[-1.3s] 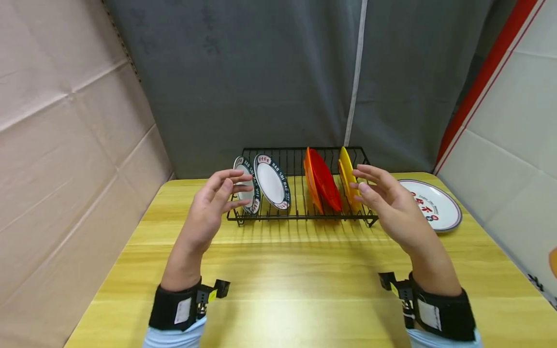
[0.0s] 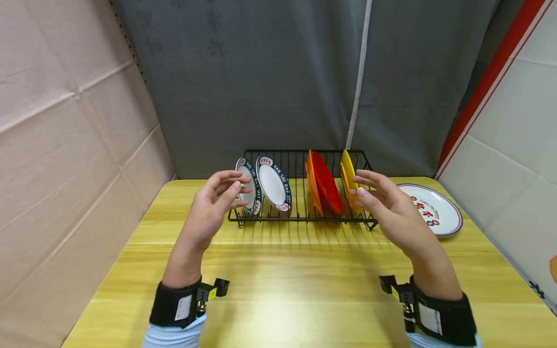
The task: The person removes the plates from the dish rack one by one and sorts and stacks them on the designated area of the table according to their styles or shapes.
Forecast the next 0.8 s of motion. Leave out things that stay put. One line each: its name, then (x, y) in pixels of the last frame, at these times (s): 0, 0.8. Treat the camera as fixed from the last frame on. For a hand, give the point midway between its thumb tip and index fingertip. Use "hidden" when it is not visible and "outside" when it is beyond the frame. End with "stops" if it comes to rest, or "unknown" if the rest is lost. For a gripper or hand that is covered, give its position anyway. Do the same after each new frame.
left hand: (242, 180) (258, 176)

